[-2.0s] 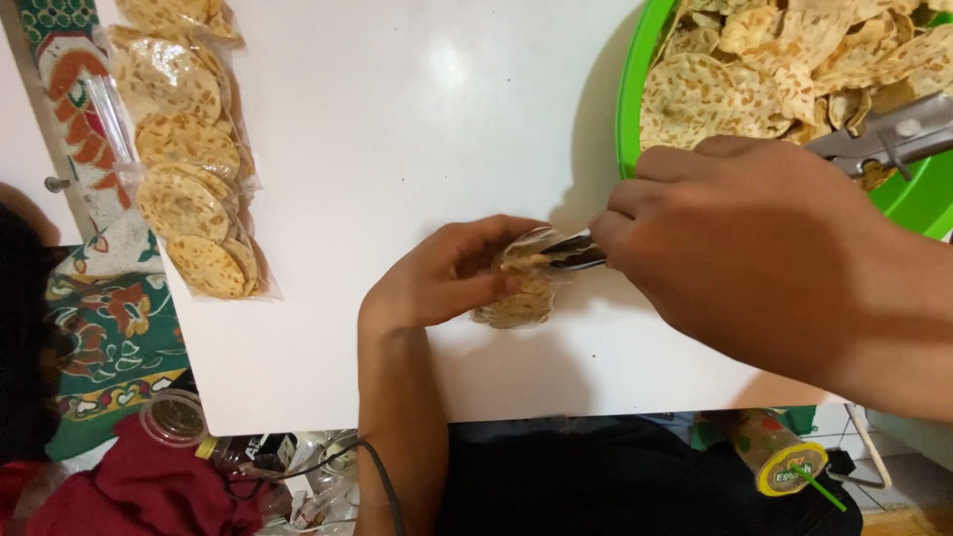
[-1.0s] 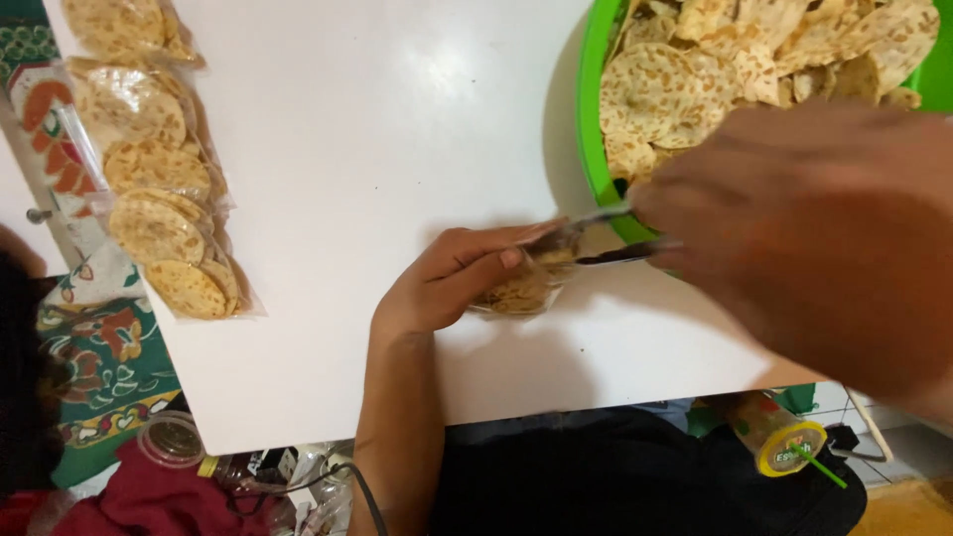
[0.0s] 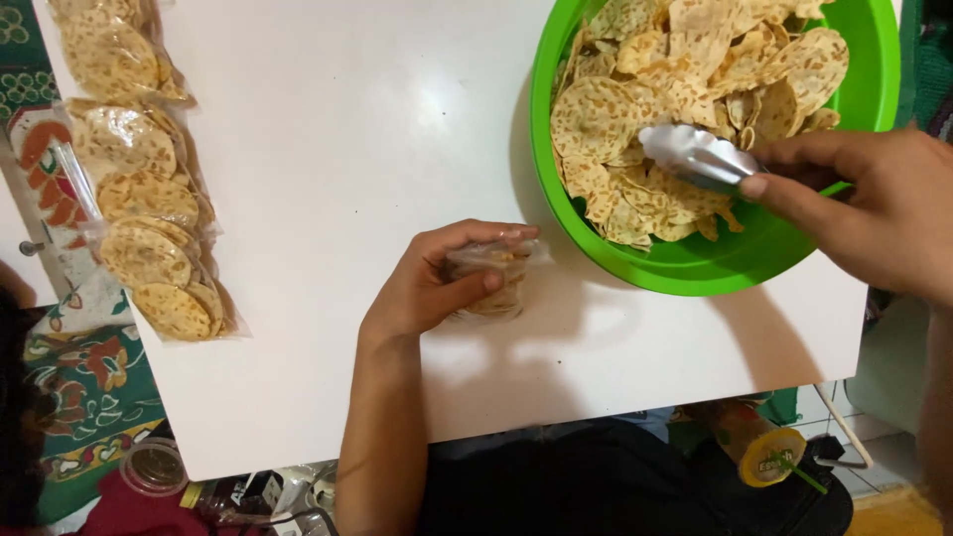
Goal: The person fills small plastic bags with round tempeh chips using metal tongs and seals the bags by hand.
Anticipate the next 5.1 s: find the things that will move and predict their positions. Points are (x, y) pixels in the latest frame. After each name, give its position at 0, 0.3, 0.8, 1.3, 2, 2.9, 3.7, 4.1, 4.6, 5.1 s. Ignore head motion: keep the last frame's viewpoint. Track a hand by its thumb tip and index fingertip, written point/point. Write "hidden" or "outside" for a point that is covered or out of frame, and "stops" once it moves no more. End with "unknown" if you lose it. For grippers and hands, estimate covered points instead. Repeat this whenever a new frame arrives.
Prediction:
metal tongs: (759, 174) (733, 163) (699, 264) (670, 257) (658, 273) (658, 312) (662, 324) (651, 350) (651, 356) (741, 364)
small clear plastic bag of chips: (491, 278) (494, 269) (485, 292) (484, 298) (487, 293) (481, 326) (482, 338) (479, 365) (482, 354) (503, 334)
round tempeh chip: (596, 119) (592, 119) (521, 269) (496, 279) (482, 282) (481, 321) (503, 328) (491, 347) hidden hidden
left hand: (499, 277)/(519, 239) (492, 292)/(518, 223) (455, 262)/(532, 252) (468, 273)/(533, 246) (509, 300)/(532, 247) (488, 290)/(483, 307) (519, 301)/(557, 280) (471, 346)/(506, 334) (520, 334)/(524, 342) (491, 337)/(494, 336)
right hand: (751, 183)/(757, 154) (718, 173)/(729, 144) (686, 299)/(675, 239) (656, 285)/(645, 239) (638, 295)/(626, 256) (639, 335)/(615, 291) (644, 344)/(624, 303) (615, 372)/(603, 336) (608, 375)/(595, 341) (729, 420)/(727, 315)

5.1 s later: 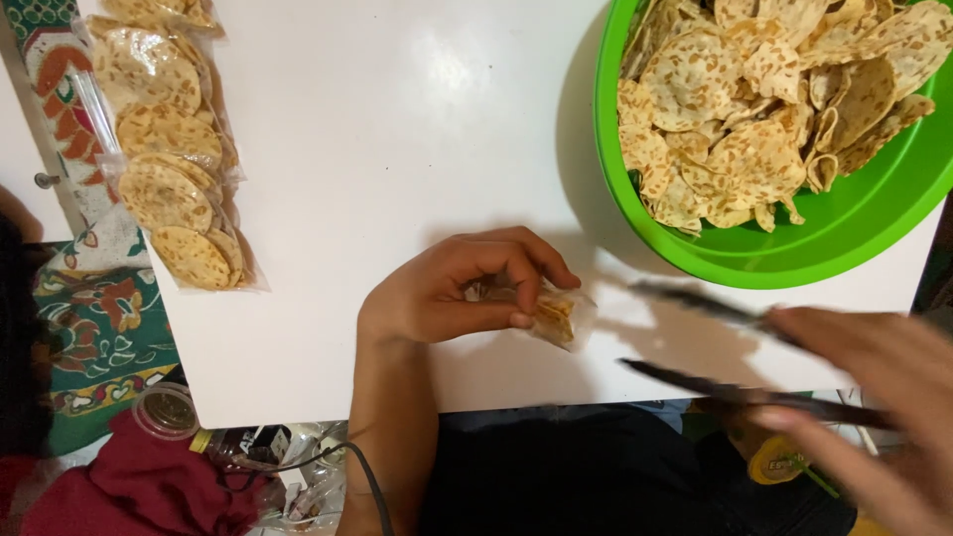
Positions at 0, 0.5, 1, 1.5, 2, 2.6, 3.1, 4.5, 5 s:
metal tongs: (774, 365) (863, 137) (903, 156) stops
small clear plastic bag of chips: (539, 313) (568, 310) (574, 284) (542, 261) (525, 256) (528, 247) (526, 242) (531, 224) (480, 250)
left hand: (526, 315)/(529, 315) (537, 323)/(539, 319) (572, 313)/(568, 312) (525, 301)/(522, 301) (526, 311)/(505, 332) (525, 311)/(513, 318) (511, 298)/(498, 318) (575, 389)/(590, 384) (646, 385)/(645, 391)
right hand: (760, 422)/(773, 313) (746, 227)/(919, 42) (593, 308)/(599, 304) (578, 327)/(581, 317) (562, 317)/(584, 309) (548, 320)/(589, 312) (544, 310)/(581, 313) (552, 276)/(582, 277) (491, 284)/(512, 284)

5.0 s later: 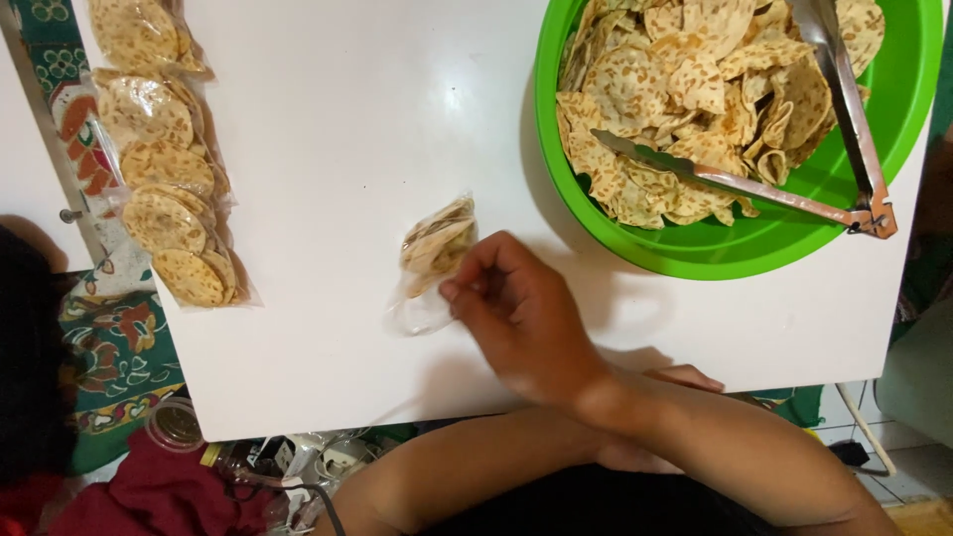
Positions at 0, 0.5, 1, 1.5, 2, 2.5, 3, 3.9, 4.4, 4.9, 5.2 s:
metal tongs: (797, 147) (797, 147) (797, 147) (797, 147) (797, 147) (797, 147) (797, 142) (781, 147) (875, 129) (735, 192) (709, 156)
small clear plastic bag of chips: (436, 256) (434, 269) (488, 289) (466, 253) (460, 258) (467, 218) (372, 135) (401, 152) stops
round tempeh chip: (625, 86) (625, 86) (625, 86) (625, 86) (625, 86) (625, 86) (625, 86) (625, 86) (777, 32) stops
left hand: (644, 390)/(643, 397) (717, 437)/(699, 441) (454, 295)/(505, 265) (375, 233)/(453, 190) (427, 230)/(422, 189) (453, 249)/(446, 145) (298, 154)/(347, 57) (347, 168)/(375, 84) stops
right hand: (448, 288)/(467, 287) (449, 319)/(452, 312) (514, 305)/(537, 294) (514, 320)/(533, 293) (512, 307)/(488, 308) (535, 270)/(514, 266) (727, 203)/(905, 84) (758, 186)/(803, 188) (887, 180)/(872, 154) (734, 214)/(778, 196) (695, 176)/(741, 188)

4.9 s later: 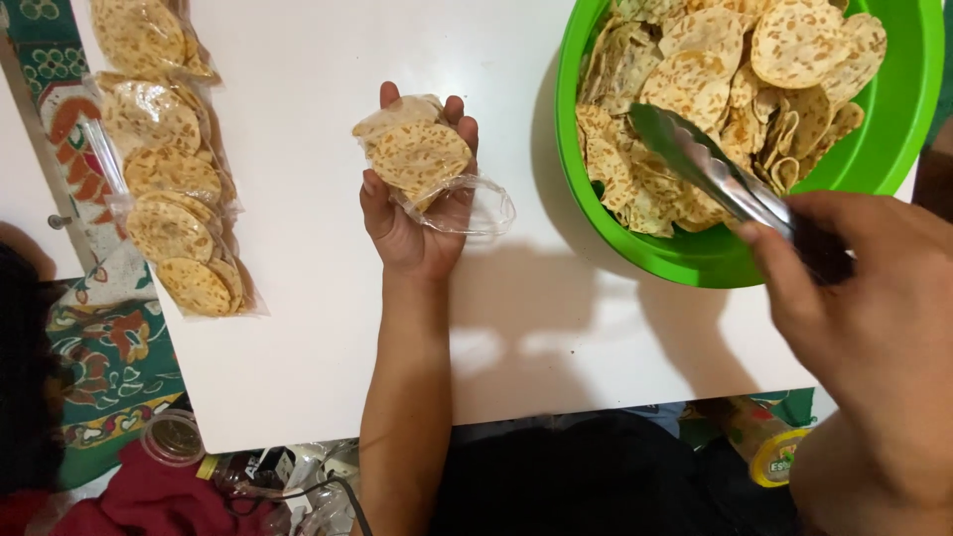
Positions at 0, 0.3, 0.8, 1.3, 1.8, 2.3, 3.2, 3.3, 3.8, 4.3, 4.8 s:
metal tongs: (752, 201) (726, 165) (754, 153) (642, 338) (587, 332) (552, 317) (545, 281) (553, 274) (554, 277) (538, 289) (536, 293)
small clear plastic bag of chips: (418, 158) (416, 157) (414, 157) (404, 158) (428, 165) (425, 157) (432, 121) (452, 113) (473, 121) (451, 136) (450, 147)
folded tempeh chip: hidden hidden (633, 53) (514, 254) (482, 227) hidden hidden hidden hidden hidden hidden
left hand: (368, 176)/(390, 92) (366, 176)/(386, 91) (366, 174)/(385, 93) (364, 195)/(363, 92) (412, 221)/(368, 85) (350, 163)/(379, 83) (485, 181)/(510, 116) (502, 168)/(549, 143) (521, 276)/(543, 284) (486, 213)/(476, 213) (494, 259)/(513, 263)
right hand: (750, 222)/(792, 204) (711, 185)/(755, 196) (746, 172)/(771, 172) (673, 372)/(662, 350) (595, 353)/(590, 345) (553, 329)/(556, 323) (543, 295)/(547, 287) (551, 287)/(552, 278) (550, 277)/(554, 278) (531, 295)/(539, 293) (528, 297)/(536, 294)

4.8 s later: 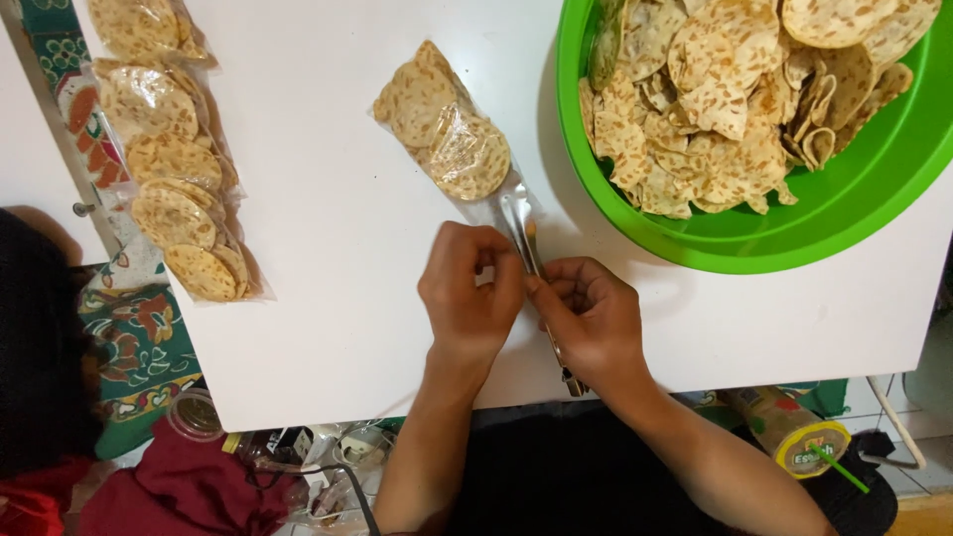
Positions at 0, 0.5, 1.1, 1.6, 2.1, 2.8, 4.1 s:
metal tongs: (536, 280) (545, 286) (584, 325) (842, 230) (817, 148) stops
small clear plastic bag of chips: (444, 127) (445, 156) (448, 156) (439, 149) (440, 176) (473, 260) (498, 291)
left hand: (490, 245)/(509, 249) (525, 258)/(543, 272) (490, 233)/(500, 231) (442, 240)/(442, 239) (445, 252)/(446, 262) (523, 330)/(433, 234) (480, 288)/(446, 277)
right hand: (530, 283)/(539, 280) (542, 285)/(543, 284) (583, 339)/(583, 318) (806, 291)/(861, 227) (668, 342)/(735, 268) (526, 298)/(527, 305) (537, 273)/(559, 311)

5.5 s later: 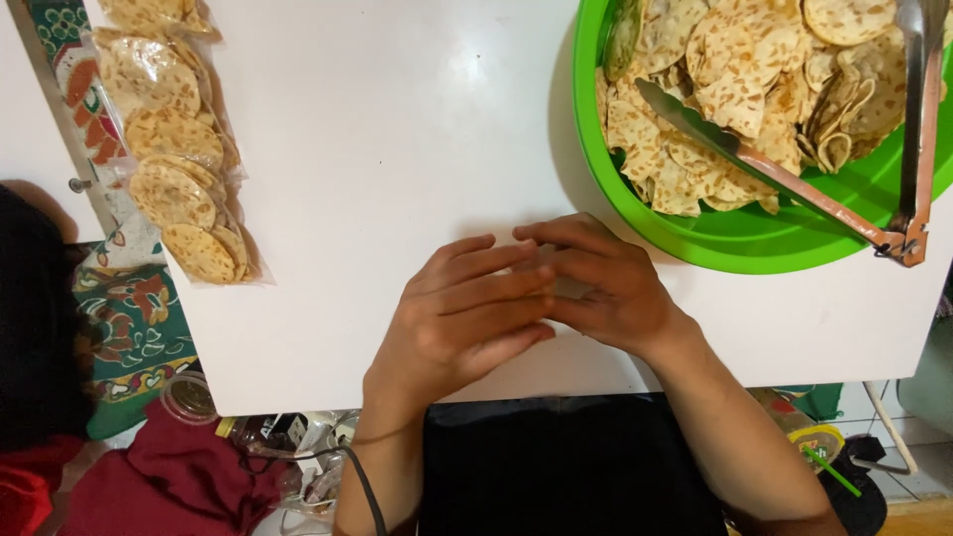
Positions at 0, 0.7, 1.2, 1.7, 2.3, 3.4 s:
small clear plastic bag of chips: (521, 278) (516, 276) (490, 274) (312, 315) (245, 330) (236, 337)
left hand: (550, 321)/(547, 290) (527, 296)/(506, 248) (461, 249)/(471, 222) (245, 300)/(291, 308) (134, 307)/(171, 294) (413, 457)/(417, 470)
right hand: (527, 293)/(525, 268) (515, 290)/(518, 254) (504, 276)/(514, 262) (491, 290)/(492, 266) (486, 296)/(484, 272) (497, 302)/(492, 274)

